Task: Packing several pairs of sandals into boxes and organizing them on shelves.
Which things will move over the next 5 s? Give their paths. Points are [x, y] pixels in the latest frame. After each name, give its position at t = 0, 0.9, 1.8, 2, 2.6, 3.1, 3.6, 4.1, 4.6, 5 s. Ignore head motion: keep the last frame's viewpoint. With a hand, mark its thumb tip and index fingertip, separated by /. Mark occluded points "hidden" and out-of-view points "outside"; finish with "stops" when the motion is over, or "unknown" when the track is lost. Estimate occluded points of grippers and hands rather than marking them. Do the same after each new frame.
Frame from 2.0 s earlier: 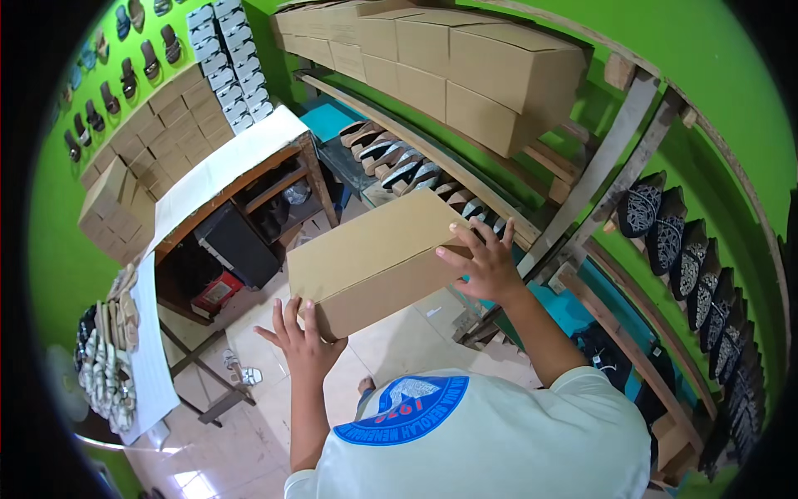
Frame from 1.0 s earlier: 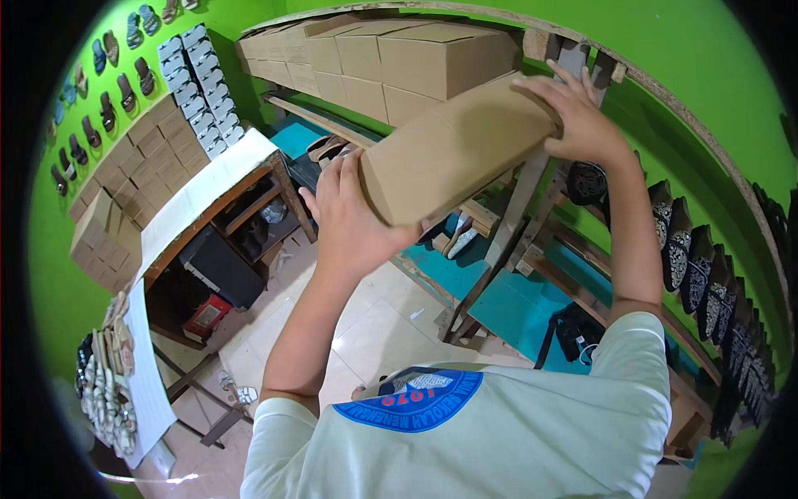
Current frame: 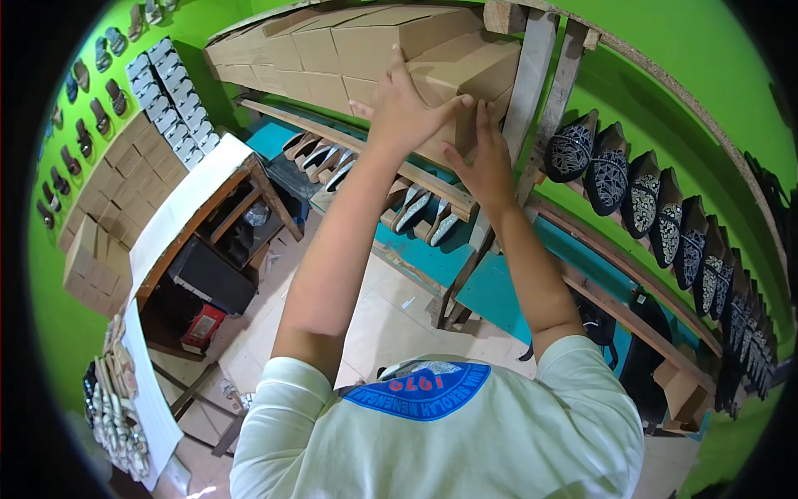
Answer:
brown cardboard shoebox: [464, 90] [458, 90] [442, 105] [442, 105] [442, 105] hidden hidden hidden hidden hidden
left hand: [467, 100]/[391, 52] [454, 147]/[406, 121] [269, 291]/[249, 283] [236, 304]/[222, 300] [195, 281]/[187, 278] [166, 244]/[158, 242] [135, 201]/[126, 191] [119, 168]/[109, 148] [117, 171]/[107, 152] [122, 183]/[110, 169]
right hand: [445, 147]/[485, 102] [452, 155]/[488, 115] [295, 271]/[285, 240] [264, 266]/[254, 240] [215, 237]/[207, 217] [177, 210]/[170, 197] [151, 186]/[144, 176] [131, 147]/[116, 141] [133, 150]/[117, 149] [133, 158]/[123, 161]

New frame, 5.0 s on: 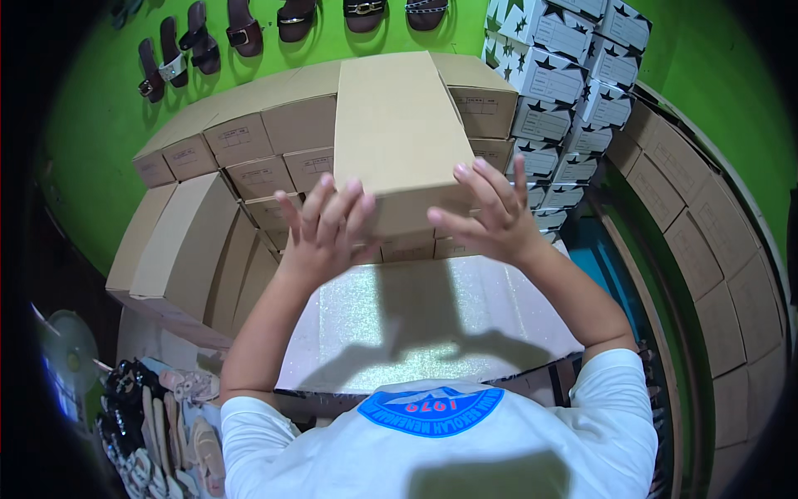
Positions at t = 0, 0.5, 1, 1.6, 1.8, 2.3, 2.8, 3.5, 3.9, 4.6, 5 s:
brown cardboard shoebox: [399, 147] [426, 280] [436, 306] [430, 301] [429, 304] [415, 316] [418, 319] [415, 309] stops
left hand: [377, 241]/[368, 193] [394, 330]/[393, 306] [418, 382]/[397, 324] [435, 367]/[438, 340] [421, 370]/[425, 346] [370, 338]/[351, 319] [356, 329]/[346, 326] [381, 304]/[361, 287] [353, 331]/[344, 308] [360, 330]/[350, 316] [359, 330]/[349, 317]
right hand: [453, 213]/[432, 210] [487, 347]/[488, 347] [458, 368]/[444, 361] [427, 304]/[425, 283] [433, 289]/[433, 268] [462, 322]/[472, 305] [480, 320]/[485, 314] [453, 302]/[467, 276] [480, 312]/[480, 293] stops

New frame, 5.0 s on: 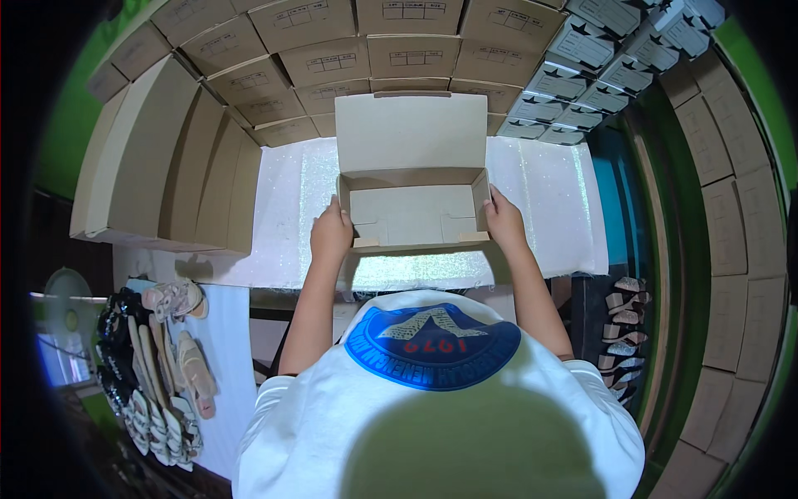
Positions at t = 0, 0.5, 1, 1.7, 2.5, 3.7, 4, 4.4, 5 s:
left hand: [346, 213]/[336, 197] [372, 252]/[369, 238] [375, 255]/[379, 239] [376, 250]/[374, 248] [380, 246]/[375, 245] [376, 399]/[366, 378] unknown
right hand: [486, 201]/[489, 185] [480, 243]/[474, 237] [469, 249]/[471, 243] [465, 243]/[469, 241] [462, 243]/[472, 242] [434, 391]/[441, 368] [389, 401]/[391, 378] [286, 418]/[277, 399] [223, 390]/[221, 368]

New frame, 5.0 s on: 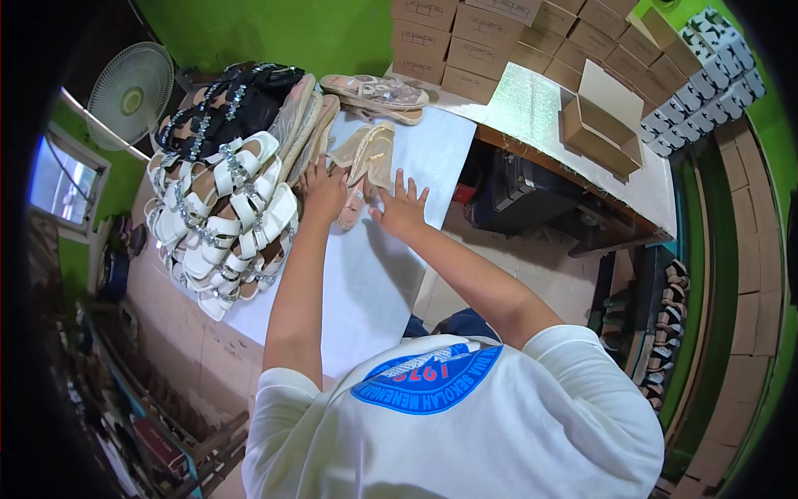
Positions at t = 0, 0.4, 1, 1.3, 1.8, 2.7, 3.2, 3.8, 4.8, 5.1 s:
beige sandal with pink insole: [349, 175] [347, 162] [499, 157] [594, 158] [631, 137] [616, 131] [608, 140] [618, 140] [621, 128] [623, 128]
beige sandal with pink insole: [378, 168] [393, 176] [535, 182] [630, 188] [668, 181] [668, 138] [667, 133] [650, 131] [620, 113] [620, 115]
left hand: [342, 180]/[341, 170] [350, 180]/[347, 161] [482, 170]/[478, 141] [572, 158]/[569, 133] [618, 134]/[611, 117] [599, 138]/[590, 129] [582, 141]/[582, 135] [590, 149]/[579, 132] [575, 135]/[569, 120] [579, 137]/[578, 126]
right hand: [370, 213]/[379, 188] [388, 197]/[399, 176] [521, 202]/[531, 195] [607, 204]/[610, 204] [653, 189]/[650, 186] [653, 153]/[650, 150] [648, 143]/[643, 140] [626, 168]/[632, 159] [598, 144]/[595, 136] [599, 144]/[597, 141]

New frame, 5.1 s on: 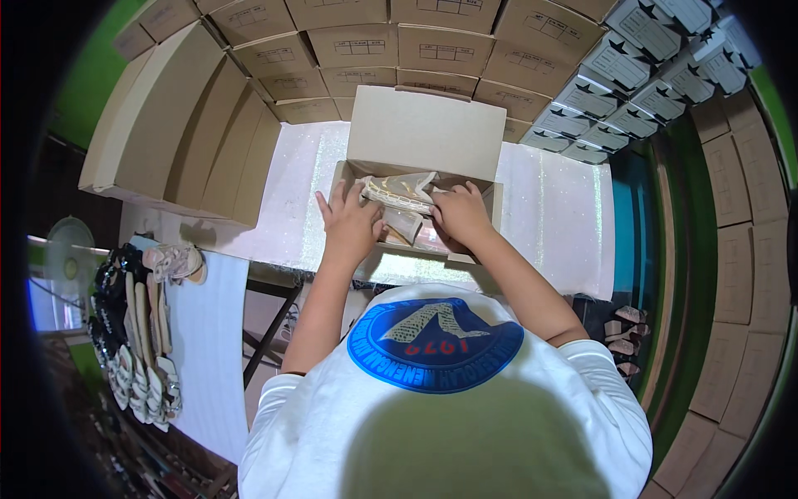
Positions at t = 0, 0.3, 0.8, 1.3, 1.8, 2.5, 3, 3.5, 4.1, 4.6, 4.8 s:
brown cardboard shoebox: [419, 190] [419, 190] [419, 190] [410, 195] [436, 197] [436, 198] [436, 195] [437, 196] [436, 221] stops
beige sandal with pink insole: [405, 228] [414, 232] [422, 238] [433, 241] [433, 241] [433, 241] [433, 241] [433, 241] [433, 241] hidden hidden
beige sandal with pink insole: [409, 193] [415, 198] [415, 201] [435, 207] [435, 207] [435, 207] [435, 207] [435, 207] hidden hidden hidden
left hand: [380, 225]/[379, 204] [395, 227]/[406, 212] [406, 241]/[403, 233] [355, 228]/[320, 192] [393, 256]/[361, 189] [396, 245]/[363, 192] [396, 236]/[365, 191] [399, 246]/[376, 204] [377, 229]/[345, 192] [422, 259]/[427, 224] [416, 257]/[415, 218]
right hand: [434, 210]/[436, 201] [432, 213]/[437, 202] [433, 217]/[433, 198] [483, 208]/[493, 180] [493, 241]/[510, 201] [486, 248]/[506, 210] [482, 208]/[501, 169] [456, 117]/[465, 87] [459, 236]/[458, 221] [439, 261]/[434, 234] [443, 261]/[443, 227]

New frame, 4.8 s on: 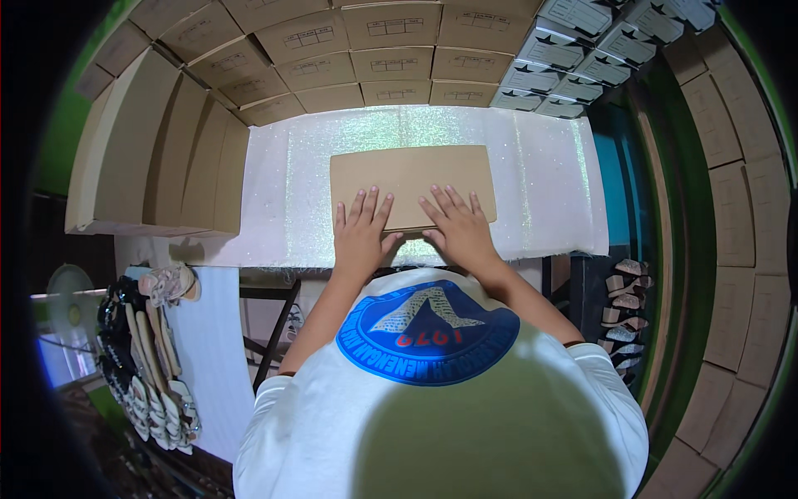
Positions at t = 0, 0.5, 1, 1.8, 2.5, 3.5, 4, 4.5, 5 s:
brown cardboard shoebox: [413, 191] [412, 191] [408, 172] [409, 152] [408, 157] [439, 276] [470, 347] [510, 432] [525, 488]
left hand: [399, 236]/[391, 196] [366, 238]/[346, 201] [356, 183]/[339, 159] [360, 196]/[345, 121] [344, 206]/[337, 132] [372, 325]/[375, 310] [397, 381]/[406, 391] [445, 452]/[462, 474] [455, 497]/outside
right hand: [427, 235]/[421, 201] [460, 232]/[472, 196] [466, 172]/[480, 150] [472, 187]/[463, 113] [471, 191]/[472, 128] [493, 321]/[504, 308] [516, 381]/[527, 386] [541, 443]/[553, 453] [551, 489]/outside

